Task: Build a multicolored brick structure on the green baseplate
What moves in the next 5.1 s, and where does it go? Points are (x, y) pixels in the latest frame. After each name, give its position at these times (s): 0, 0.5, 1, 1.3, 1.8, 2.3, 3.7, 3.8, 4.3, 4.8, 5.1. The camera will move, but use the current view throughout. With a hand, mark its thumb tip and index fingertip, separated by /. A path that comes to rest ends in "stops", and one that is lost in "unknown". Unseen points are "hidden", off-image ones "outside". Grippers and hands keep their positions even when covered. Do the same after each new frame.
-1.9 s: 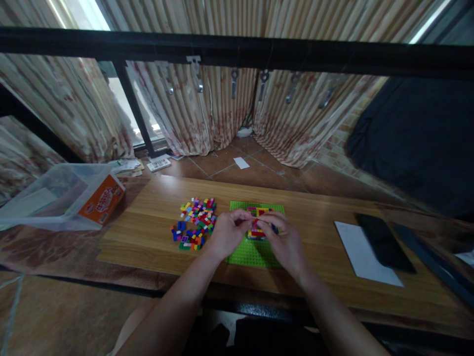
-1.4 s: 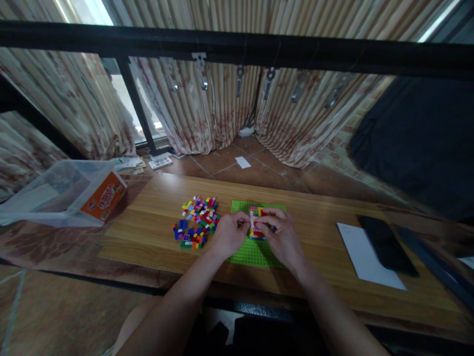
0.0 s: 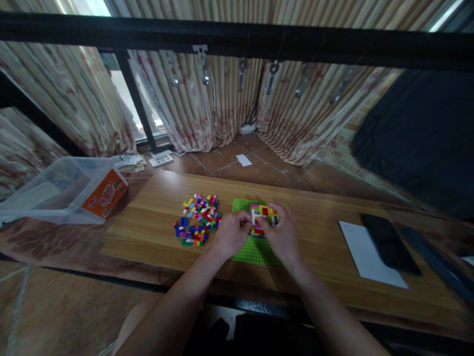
right hand: (261, 217)/(266, 206) (262, 216)/(267, 205) (272, 212)/(273, 205) (273, 212)/(273, 206) (258, 229)/(249, 222) (269, 226)/(262, 223) (260, 222)/(259, 222) (262, 221)/(261, 221) (264, 221)/(263, 220) (264, 220)/(263, 219) (268, 216)/(267, 216)

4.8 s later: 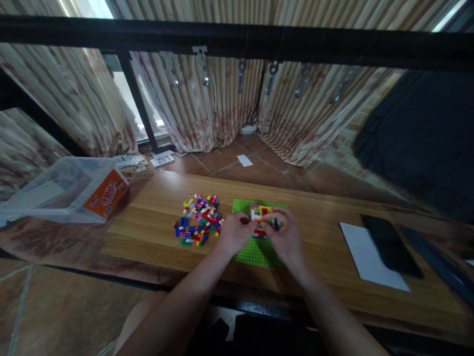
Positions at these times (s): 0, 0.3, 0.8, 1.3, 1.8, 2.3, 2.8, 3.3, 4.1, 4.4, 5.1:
small green brick: hidden hidden hidden hidden (224, 236) (227, 236) (257, 220) (269, 219) (262, 222) hidden hidden
left hand: (255, 223)/(254, 227) (246, 217)/(247, 223) (209, 230)/(214, 232) (219, 231)/(224, 236) (211, 228)/(220, 232) (222, 238)/(227, 242) (251, 227)/(257, 226) (255, 223)/(261, 216) (250, 224)/(257, 220) (250, 224)/(257, 221) (236, 219)/(242, 219)
right hand: (264, 221)/(263, 220) (268, 217)/(267, 217) (272, 218)/(270, 218) (283, 214)/(280, 214) (287, 212)/(284, 213) (284, 213)/(282, 214) (267, 224)/(260, 221) (273, 220)/(268, 220) (265, 225)/(263, 224) (265, 224)/(266, 225) (267, 221)/(269, 221)

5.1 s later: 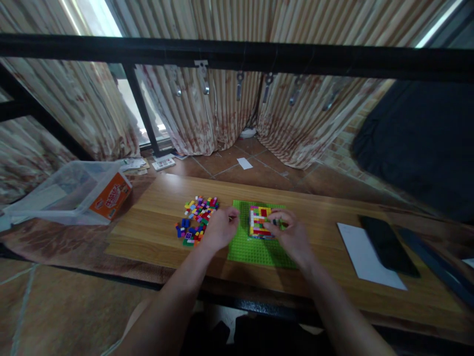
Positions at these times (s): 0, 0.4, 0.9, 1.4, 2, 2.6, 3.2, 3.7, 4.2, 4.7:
left hand: (235, 220)/(242, 220) (214, 228)/(221, 228) (217, 228)/(222, 226) (257, 230)/(258, 233) (254, 220)/(255, 223) (253, 222)/(255, 224) (251, 222)/(255, 225) (251, 224)/(254, 226) (223, 217)/(226, 221) (213, 240)/(219, 242)
right hand: (266, 222)/(267, 221) (274, 217)/(272, 220) (274, 217)/(272, 219) (260, 231)/(255, 226) (272, 225)/(269, 226) (267, 225)/(265, 225) (273, 218)/(274, 215) (265, 219)/(273, 211) (283, 213)/(282, 209) (280, 214)/(279, 213)

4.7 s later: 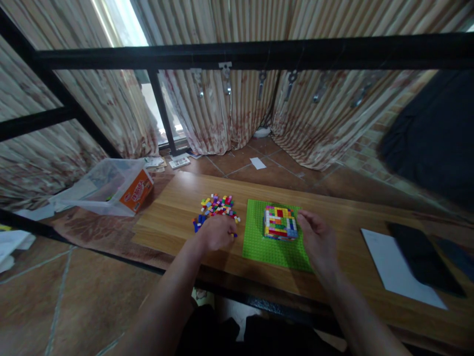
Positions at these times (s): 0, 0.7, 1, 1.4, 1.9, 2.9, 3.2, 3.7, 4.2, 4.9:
small dark blue brick: (234, 235) (276, 228) (284, 229) (298, 222) (287, 226) (286, 226) (292, 221) (288, 224) (286, 224) hidden
left hand: (228, 236)/(233, 239) (277, 234)/(276, 234) (286, 235)/(285, 226) (272, 228)/(278, 227) (266, 224)/(272, 226) (267, 229)/(270, 233) (266, 227)/(271, 228) (268, 225)/(275, 227) (280, 230)/(287, 233) (284, 231)/(290, 228)
right hand: (298, 215)/(296, 213) (278, 230)/(274, 229) (284, 231)/(281, 235) (297, 223)/(297, 223) (288, 226)/(286, 229) (288, 225)/(285, 232) (292, 221)/(290, 223) stops

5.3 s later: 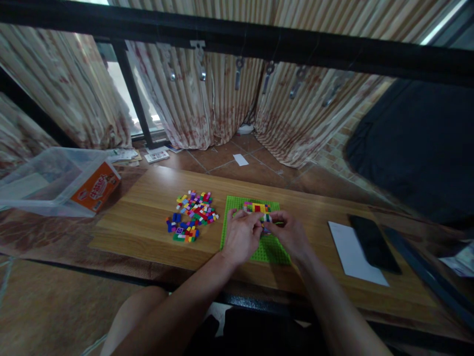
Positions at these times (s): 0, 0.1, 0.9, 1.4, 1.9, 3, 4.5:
left hand: (259, 227)/(267, 218) (259, 227)/(267, 218) (256, 226)/(262, 216) (205, 224)/(208, 221) (187, 219)/(195, 217) (204, 218)/(201, 218) (255, 230)/(250, 230)
right hand: (264, 221)/(267, 218) (264, 222)/(266, 218) (266, 223)/(266, 218) (272, 217)/(270, 216) (270, 217)/(268, 217) (274, 216)/(271, 216) (251, 229)/(247, 231)

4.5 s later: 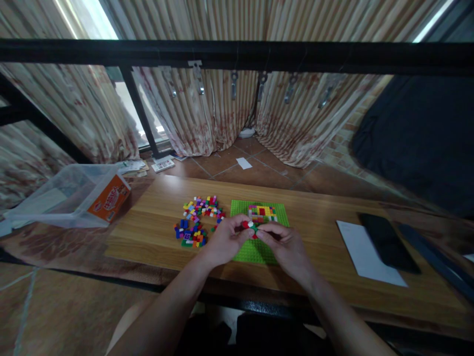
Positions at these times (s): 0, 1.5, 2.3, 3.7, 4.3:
red and white brick piece: (247, 224) (238, 216) (241, 217) (247, 222) (254, 231)
left hand: (260, 233)/(255, 233) (246, 221)/(244, 223) (247, 223)/(246, 224) (253, 229)/(252, 228) (258, 232)/(257, 234)
right hand: (257, 232)/(253, 235) (266, 227)/(266, 229) (266, 221)/(270, 225) (264, 224)/(261, 223) (255, 231)/(253, 241)

